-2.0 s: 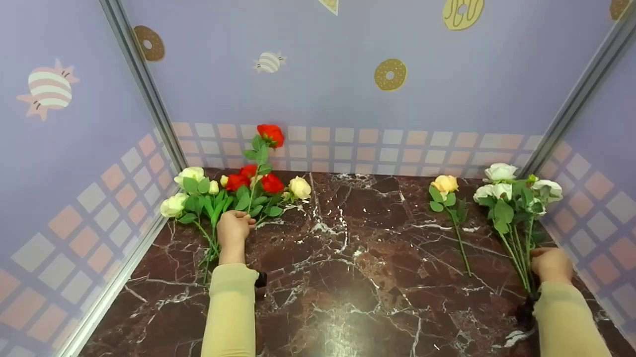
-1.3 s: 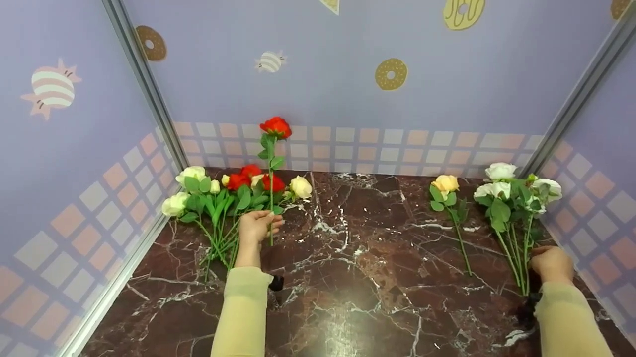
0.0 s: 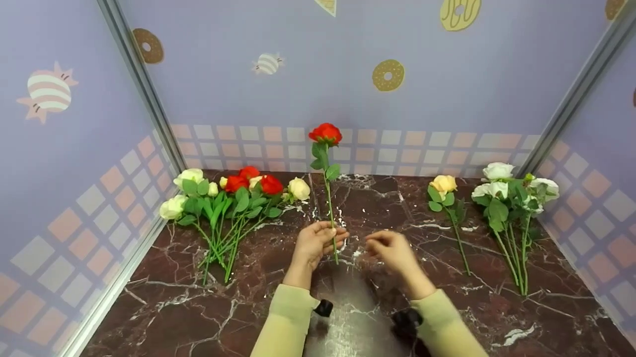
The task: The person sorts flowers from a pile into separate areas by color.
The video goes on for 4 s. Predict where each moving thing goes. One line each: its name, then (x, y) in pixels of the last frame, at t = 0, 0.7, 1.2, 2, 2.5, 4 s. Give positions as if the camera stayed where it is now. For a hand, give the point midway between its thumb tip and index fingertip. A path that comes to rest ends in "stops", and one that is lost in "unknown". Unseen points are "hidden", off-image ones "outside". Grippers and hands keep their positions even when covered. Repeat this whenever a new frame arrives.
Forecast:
red rose: (328, 188) (339, 190) (345, 195) (382, 199) (398, 207) (405, 214)
left hand: (333, 223) (345, 229) (348, 230) (303, 217) (241, 207) (228, 227)
right hand: (365, 236) (345, 245) (345, 252) (381, 244) (402, 248) (415, 257)

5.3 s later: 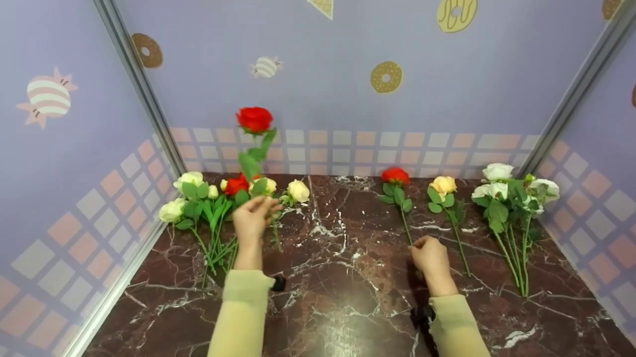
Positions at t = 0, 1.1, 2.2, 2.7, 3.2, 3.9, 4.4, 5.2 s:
red rose: (260, 177) (328, 206) (357, 204) (383, 198) (411, 204) (416, 218) (416, 221) (416, 224)
left hand: (268, 193) (335, 223) (331, 222) (304, 218) (262, 216) (236, 230) (233, 236) (250, 228)
right hand: (409, 244) (350, 245) (355, 246) (382, 237) (409, 237) (418, 250) stops

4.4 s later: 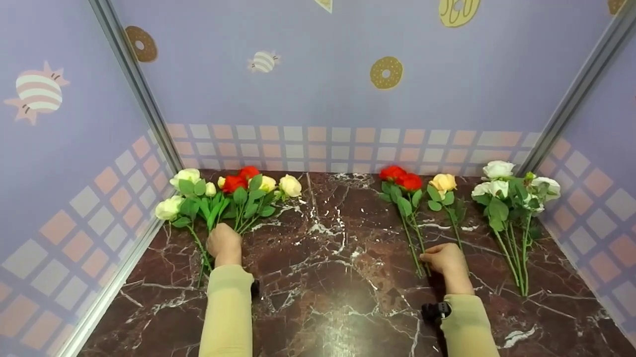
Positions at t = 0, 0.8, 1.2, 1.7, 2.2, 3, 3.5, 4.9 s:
red rose: (240, 215) (246, 218) (246, 217) (247, 199) (266, 187) (310, 194) (332, 200) (394, 206)
left hand: (230, 234) (248, 226) (247, 221) (252, 212) (277, 207) (319, 217) (339, 226) (305, 218)
right hand: (420, 251) (418, 254) (419, 251) (420, 249) (419, 239) (365, 241) (344, 247) (390, 244)

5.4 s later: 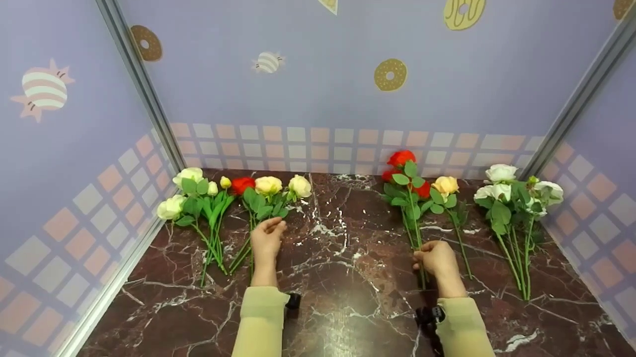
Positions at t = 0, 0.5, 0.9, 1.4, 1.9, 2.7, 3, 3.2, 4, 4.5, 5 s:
cream rose: (275, 216) (275, 216) (275, 216) (273, 222) (282, 223) (296, 202) (299, 203) (303, 208) (329, 211) (334, 214) (350, 208)
left hand: (280, 217) (263, 220) (258, 229) (261, 232) (264, 233) (293, 222) (303, 220) (307, 221) (335, 229) (339, 231) (326, 226)
right hand: (413, 249) (415, 253) (415, 255) (415, 256) (415, 255) (417, 247) (409, 236) (394, 235) (346, 250) (338, 257) (350, 248)

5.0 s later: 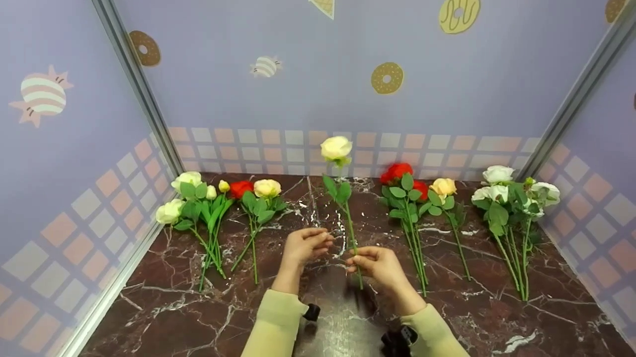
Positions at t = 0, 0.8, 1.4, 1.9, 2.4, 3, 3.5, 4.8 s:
cream rose: (348, 210) (401, 198) (445, 202) (471, 211) (467, 223) stops
pale yellow rose: (257, 225) (257, 225) (257, 225) (257, 225) (258, 226) (266, 216) (274, 202) (323, 200)
left hand: (324, 229) (284, 221) (251, 219) (247, 241) (247, 242) (260, 228) (272, 221) (333, 229)
right hand: (348, 251) (397, 233) (440, 236) (466, 245) (468, 252) (467, 252) (468, 248) (348, 247)

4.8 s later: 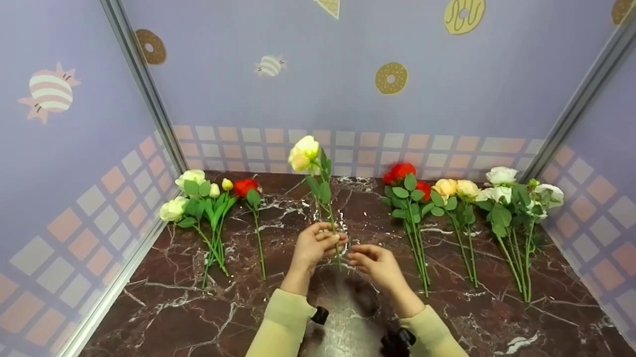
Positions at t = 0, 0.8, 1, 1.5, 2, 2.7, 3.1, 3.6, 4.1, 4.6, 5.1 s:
pale yellow rose: (326, 198) (335, 205) (335, 204) (352, 197) (381, 185) (432, 182) (450, 188) (471, 206) (469, 219) stops
red rose: (257, 226) (257, 226) (257, 226) (257, 226) (257, 226) (257, 226) (257, 226) (256, 225) (261, 222) (272, 226) (284, 221)
left hand: (336, 228) (347, 237) (346, 236) (334, 230) (307, 222) (273, 219) (255, 219) (257, 229) (257, 235) (272, 231) (287, 226)
right hand: (351, 247) (344, 258) (345, 257) (358, 247) (382, 235) (423, 226) (441, 229) (463, 241) (466, 253) (465, 256) (464, 259)

